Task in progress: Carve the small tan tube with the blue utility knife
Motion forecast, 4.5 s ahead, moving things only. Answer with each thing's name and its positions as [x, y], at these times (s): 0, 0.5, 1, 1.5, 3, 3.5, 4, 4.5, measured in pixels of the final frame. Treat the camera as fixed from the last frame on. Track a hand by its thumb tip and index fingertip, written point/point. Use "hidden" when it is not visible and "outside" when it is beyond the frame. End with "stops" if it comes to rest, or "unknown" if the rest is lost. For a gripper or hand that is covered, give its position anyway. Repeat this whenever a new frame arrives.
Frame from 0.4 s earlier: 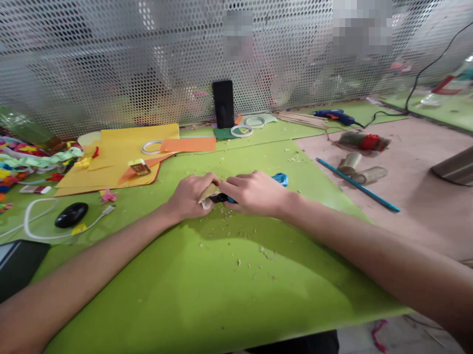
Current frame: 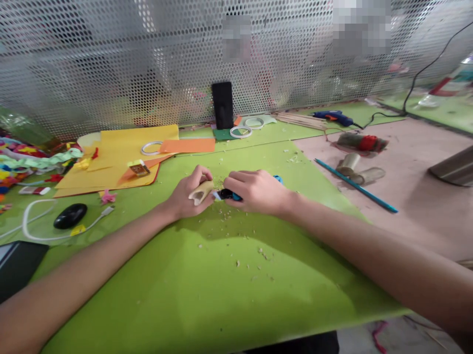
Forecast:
small tan tube: [202, 192] [196, 171] [198, 190] [213, 208] stops
blue utility knife: [248, 190] [243, 181] [244, 182] [245, 192] [244, 187] [245, 190] stops
left hand: [218, 196]/[213, 181] [203, 168]/[202, 164] [206, 167]/[218, 175] [226, 186]/[230, 197] [221, 176]/[220, 221] [224, 189]/[224, 208] [225, 189]/[224, 210] [226, 192]/[218, 218]
right hand: [225, 197]/[226, 192] [225, 181]/[229, 173] [222, 196]/[239, 185] [225, 221]/[238, 195] [220, 225]/[233, 188] [217, 220]/[233, 193] [215, 218]/[231, 192] [214, 216]/[231, 195]

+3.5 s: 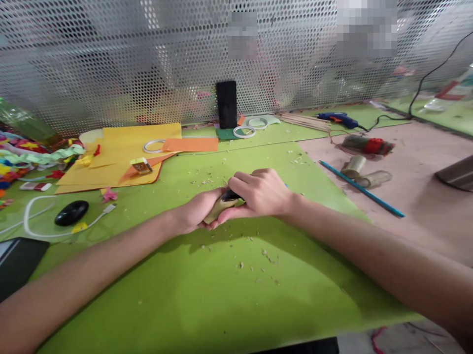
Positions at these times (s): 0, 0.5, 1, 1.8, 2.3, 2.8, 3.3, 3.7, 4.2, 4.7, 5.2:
small tan tube: [217, 208] [218, 207] [217, 208] [220, 203] [211, 177] [218, 194] stops
blue utility knife: [250, 191] [251, 191] [251, 192] [253, 179] [252, 177] [258, 183] [257, 186] stops
left hand: [228, 189]/[228, 208] [229, 189]/[228, 211] [230, 192]/[221, 218] [228, 178]/[227, 212] [224, 187]/[222, 184] [238, 212]/[233, 203] [238, 209]/[224, 205] [237, 209]/[223, 208] [236, 210]/[222, 210] [235, 206]/[217, 207] [235, 208]/[223, 208]
right hand: [222, 221]/[237, 194] [219, 218]/[235, 193] [219, 216]/[235, 195] [227, 208]/[247, 181] [228, 198]/[243, 176] [224, 207]/[237, 184] [222, 211]/[233, 187] [220, 211]/[233, 187] [220, 210]/[232, 189] [219, 207]/[234, 190] [219, 211]/[231, 187]

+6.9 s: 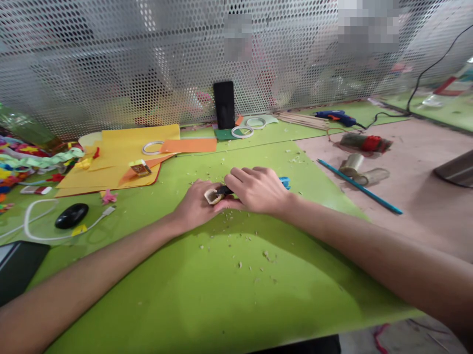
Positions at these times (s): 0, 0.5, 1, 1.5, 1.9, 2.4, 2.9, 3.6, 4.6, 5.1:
left hand: [232, 202]/[219, 203] [231, 202]/[218, 203] [230, 202]/[217, 203] [231, 203]/[221, 204] [231, 202]/[223, 201] [232, 204]/[221, 202] [229, 206]/[219, 207] [229, 203]/[224, 200] [227, 199]/[226, 193] [228, 203]/[221, 204]

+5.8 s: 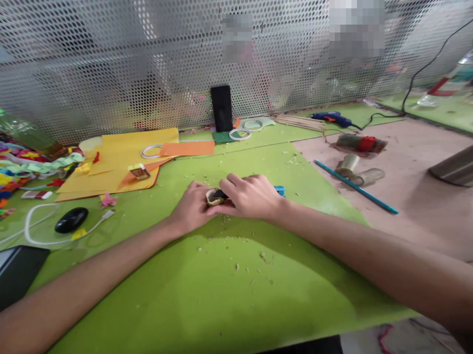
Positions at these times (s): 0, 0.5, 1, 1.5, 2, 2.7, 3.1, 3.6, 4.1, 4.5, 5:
small tan tube: [214, 198] [214, 195] [215, 192] [216, 184] [213, 190] [218, 211] [216, 212] [215, 212] [215, 212] [214, 212] [214, 207]
left hand: [226, 206]/[212, 208] [224, 203]/[210, 207] [227, 201]/[219, 193] [222, 196]/[218, 191] [222, 196]/[217, 201] [217, 207]/[212, 221] [213, 198]/[209, 215] [215, 199]/[208, 216] [215, 198]/[208, 216] [216, 198]/[215, 215] [214, 195]/[214, 213]
right hand: [212, 211]/[225, 190] [212, 208]/[228, 189] [212, 204]/[227, 186] [216, 191]/[232, 183] [229, 183]/[233, 187] [224, 221]/[235, 192] [218, 222]/[231, 192] [219, 224]/[231, 195] [218, 223]/[232, 194] [216, 224]/[232, 197] [215, 219]/[234, 195]

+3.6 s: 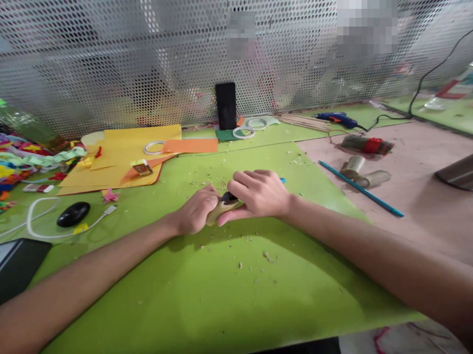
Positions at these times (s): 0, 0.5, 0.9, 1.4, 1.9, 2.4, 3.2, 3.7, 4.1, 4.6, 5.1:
small tan tube: [219, 210] [219, 210] [218, 211] [218, 205] [217, 192] [217, 184] [217, 183] stops
left hand: [219, 197]/[212, 214] [219, 197]/[211, 214] [221, 196]/[218, 214] [218, 193]/[217, 211] [215, 184]/[219, 195] [221, 188]/[222, 195] [221, 189]/[220, 193] [222, 187]/[220, 188] [221, 187]/[219, 185] [221, 186]/[218, 184] [223, 184]/[221, 190]
right hand: [223, 222]/[235, 193] [222, 221]/[236, 192] [220, 222]/[236, 196] [219, 217]/[238, 194] [220, 196]/[238, 176] [219, 200]/[237, 179] [217, 198]/[236, 181] [218, 194]/[235, 180] [219, 192]/[233, 179] [219, 191]/[235, 182] [218, 195]/[238, 179]

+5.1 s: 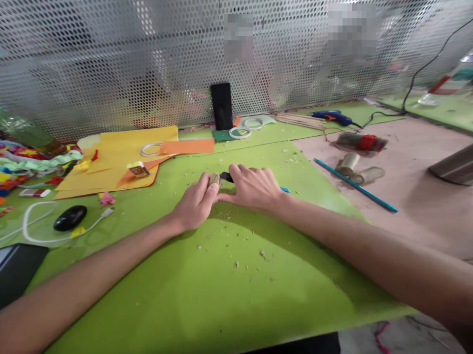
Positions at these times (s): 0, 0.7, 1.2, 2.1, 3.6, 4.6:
small tan tube: [214, 181] [214, 182] [214, 183] [214, 182] [213, 194] [212, 199]
left hand: [218, 184]/[217, 190] [218, 187]/[217, 192] [217, 187]/[217, 190] [217, 187]/[217, 189] [217, 185]/[216, 200] [216, 184]/[222, 194]
right hand: [213, 195]/[234, 178] [212, 197]/[233, 176] [212, 195]/[232, 178] [215, 189]/[231, 179] [214, 202]/[234, 185] [218, 211]/[233, 191]

